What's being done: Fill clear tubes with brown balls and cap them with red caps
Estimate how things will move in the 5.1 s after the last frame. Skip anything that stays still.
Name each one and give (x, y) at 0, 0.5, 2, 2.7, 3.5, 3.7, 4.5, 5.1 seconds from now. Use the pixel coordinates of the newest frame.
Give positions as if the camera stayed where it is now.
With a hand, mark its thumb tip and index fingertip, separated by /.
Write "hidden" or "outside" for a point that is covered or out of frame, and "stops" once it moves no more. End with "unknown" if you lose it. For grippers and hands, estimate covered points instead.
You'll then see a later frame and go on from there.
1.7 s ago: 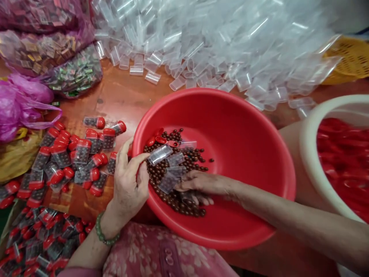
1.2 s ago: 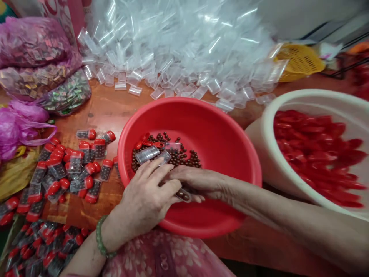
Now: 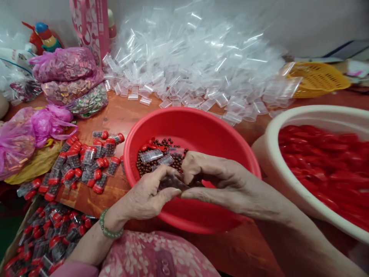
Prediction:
clear plastic tube: (172, 184) (165, 173) (126, 152) (135, 156) (152, 165) (151, 164) (155, 167) (153, 164)
red cap: hidden hidden hidden (158, 146) (158, 153) (160, 152) (155, 159) (154, 156)
left hand: (179, 191)/(182, 184) (178, 180)/(171, 171) (134, 151)/(133, 149) (143, 155)/(145, 151) (164, 168)/(170, 156) (162, 167)/(169, 161) (168, 171)/(178, 167) (169, 164)/(173, 167)
right hand: (181, 192)/(193, 191) (177, 186)/(175, 172) (170, 147)/(172, 150) (157, 134)/(159, 131) (164, 157)/(162, 155) (164, 158)/(164, 153) (162, 163)/(155, 159) (157, 176)/(152, 150)

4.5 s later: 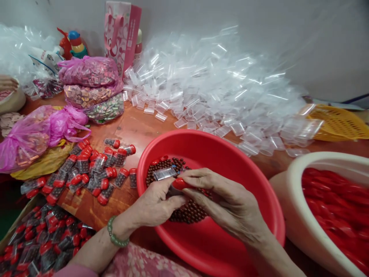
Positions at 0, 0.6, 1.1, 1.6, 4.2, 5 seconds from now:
clear plastic tube: (175, 191) (175, 188) (178, 192) (177, 189) hidden (120, 154)
red cap: (179, 184) (176, 179) (182, 186) (180, 181) (134, 170) (124, 148)
left hand: (191, 200)/(202, 196) (198, 195)/(197, 196) (192, 201)/(201, 205) (198, 196)/(190, 200) (140, 161)/(147, 177) (123, 163)/(124, 158)
right hand: (186, 190)/(181, 186) (174, 200)/(175, 174) (189, 191)/(183, 186) (171, 207)/(176, 175) unknown

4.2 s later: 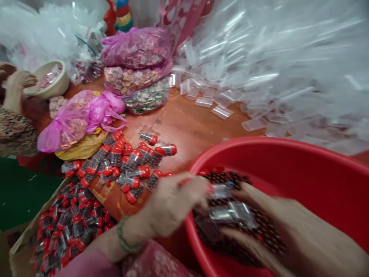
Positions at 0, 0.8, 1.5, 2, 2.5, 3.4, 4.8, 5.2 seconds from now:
clear plastic tube: (219, 192) (219, 192) (219, 192) (219, 192) (222, 184) (232, 170) (252, 226) (247, 234)
clear plastic tube: (267, 198) (267, 198) (267, 198) (270, 196) (273, 194) (271, 178) stops
red cap: (186, 183) (166, 146) hidden hidden hidden hidden hidden hidden
red cap: hidden hidden (264, 204) (271, 275) stops
red cap: hidden hidden (284, 216) (273, 270) (273, 270) hidden hidden hidden
left hand: (200, 176)/(205, 199) (163, 165)/(165, 159) (225, 200)/(228, 193) (218, 197)/(219, 187) (221, 191)/(215, 185) (239, 179)/(235, 161) (292, 261)/(290, 249) (283, 264)/(283, 259)

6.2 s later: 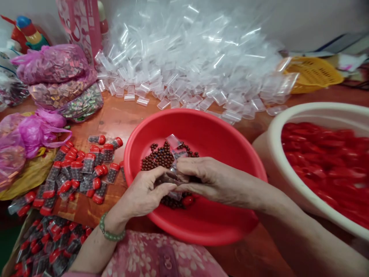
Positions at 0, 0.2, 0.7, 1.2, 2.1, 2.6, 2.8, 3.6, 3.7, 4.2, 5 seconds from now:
clear plastic tube: (170, 179) (167, 181) (166, 190) (168, 192) (171, 192) (173, 195) (177, 194) (173, 199) (173, 200) (169, 192) (175, 198)
red cap: (188, 201) (188, 201) (188, 201) (195, 189) (188, 194) (188, 197) (214, 185) (179, 192) (178, 193) (172, 183) (177, 184)
left hand: (177, 188)/(181, 187) (180, 186)/(179, 181) (176, 196)/(177, 190) (181, 197)/(180, 193) (190, 198)/(189, 192) (188, 203)/(191, 198) (194, 202)/(194, 197) (190, 214)/(185, 212) (192, 215)/(185, 215) (197, 207)/(189, 205) (173, 169)/(188, 189)
right hand: (176, 187)/(192, 191) (191, 177)/(197, 180) (196, 192)/(194, 200) (195, 180)/(194, 183) (197, 197)/(178, 179) (201, 207)/(184, 194) (212, 190)/(206, 174) (187, 197)/(173, 188) (187, 198)/(173, 188) (172, 200)/(169, 170) (173, 202)/(170, 168)

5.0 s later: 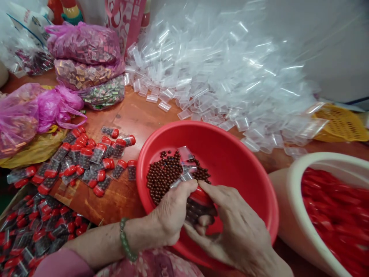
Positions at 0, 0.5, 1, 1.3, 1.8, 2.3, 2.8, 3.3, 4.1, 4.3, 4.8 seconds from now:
red plastic basin: (207, 195) (207, 195) (207, 195) (207, 195) (207, 195) (203, 189) (203, 183) (206, 193) stops
clear plastic tube: (198, 210) (189, 202) (164, 207) (102, 147) (98, 132) stops
clear plastic tube: (185, 154) (185, 154) (185, 154) (186, 153) (183, 155) (172, 160) (163, 196) (168, 195) (180, 192) stops
red cap: (201, 196) (190, 187) (166, 195) (107, 144) (99, 126) stops
left hand: (194, 179)/(207, 203) (178, 166)/(208, 196) (156, 187)/(168, 203) (115, 146)/(108, 140) (135, 163)/(131, 148) (144, 173)/(145, 154) (146, 173)/(148, 156) (175, 197)/(182, 182) (200, 203)/(202, 186) (198, 203)/(197, 194) (191, 200)/(193, 193)
right hand: (187, 212)/(199, 178) (186, 205)/(188, 171) (189, 208)/(174, 183) (188, 151)/(186, 148) (186, 148)/(186, 148) (174, 156)/(176, 158) (161, 189)/(168, 191) (168, 182)/(167, 184) (304, 215)/(310, 218) (303, 214)/(308, 217) unknown

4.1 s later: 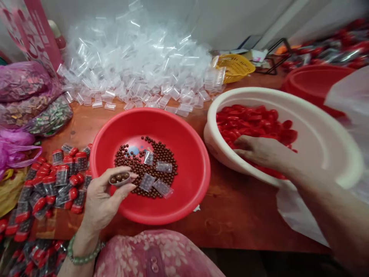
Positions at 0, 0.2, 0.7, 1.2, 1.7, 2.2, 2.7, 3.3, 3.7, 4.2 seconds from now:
clear plastic tube: (119, 179) (125, 178) (123, 179) (123, 179) (122, 178) (116, 173) (124, 172) (119, 171) (108, 171) (112, 169)
red cap: hidden hidden hidden hidden (151, 134) (130, 174) (135, 144) (126, 155) (117, 161) (125, 156)
handful of red caps: hidden hidden hidden (248, 123) (139, 149) (122, 148) stops
left hand: (132, 181)/(130, 167) (135, 181)/(134, 174) (131, 181)/(132, 175) (131, 181)/(132, 175) (127, 180)/(130, 174) (130, 173)/(126, 168) (137, 173)/(134, 171) (127, 169)/(127, 160) (120, 167)/(127, 163) (121, 171)/(130, 171)

